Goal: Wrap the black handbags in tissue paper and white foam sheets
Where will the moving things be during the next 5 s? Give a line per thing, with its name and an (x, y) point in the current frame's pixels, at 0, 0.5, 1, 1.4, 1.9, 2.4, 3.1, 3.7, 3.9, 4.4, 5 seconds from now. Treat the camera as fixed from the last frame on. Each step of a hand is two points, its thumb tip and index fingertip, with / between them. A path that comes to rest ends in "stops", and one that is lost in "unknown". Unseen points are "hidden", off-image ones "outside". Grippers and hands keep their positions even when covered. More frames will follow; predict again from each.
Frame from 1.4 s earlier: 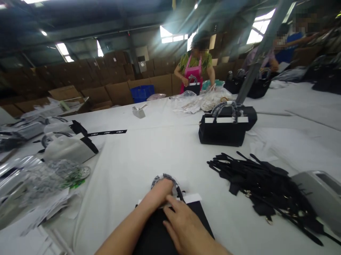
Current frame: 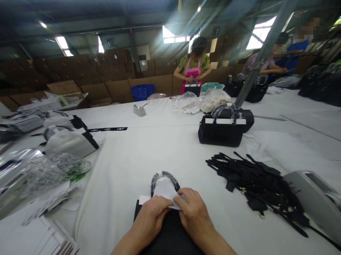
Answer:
black handbag with wrapped handles: (169, 230) (169, 230) (169, 230) (169, 230) (169, 230) (169, 230) outside outside outside outside outside
white foam sheet: (166, 193) (157, 192) (164, 211) (164, 211) (171, 233) (171, 230) outside outside outside outside outside
right hand: (182, 200)/(174, 200) (175, 187)/(168, 189) (180, 226)/(171, 218) (182, 226)/(172, 214) outside outside/(179, 246) unknown

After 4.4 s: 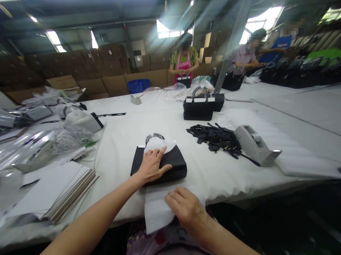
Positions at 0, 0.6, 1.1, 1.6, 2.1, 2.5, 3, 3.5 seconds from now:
white foam sheet: (165, 202) (158, 170) (157, 170) (154, 175) (159, 164) (159, 167) (158, 164) (155, 152)
left hand: (170, 167)/(167, 149) (166, 153)/(166, 155) (162, 165)/(164, 153) (157, 163)/(163, 157) (158, 156)/(160, 156) (147, 175)/(153, 158) (147, 157)/(150, 159) (146, 156)/(150, 156)
right hand: (172, 200)/(167, 203) (173, 172)/(161, 162) (175, 176)/(162, 162) (163, 172)/(163, 175) (160, 160)/(163, 158) (160, 159)/(165, 158) (162, 159)/(164, 153) (163, 147)/(166, 150)

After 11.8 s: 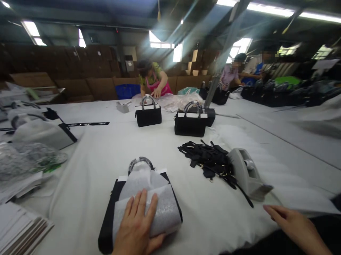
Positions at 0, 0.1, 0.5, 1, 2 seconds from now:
white foam sheet: (149, 205) (148, 205) (146, 205) (142, 206) (143, 202)
piece of clear tape: hidden hidden (174, 190) (109, 207) hidden
left hand: (157, 226)/(157, 194) (157, 227)/(158, 195) (154, 230)/(157, 194) (159, 234)/(151, 193) (154, 228)/(148, 189)

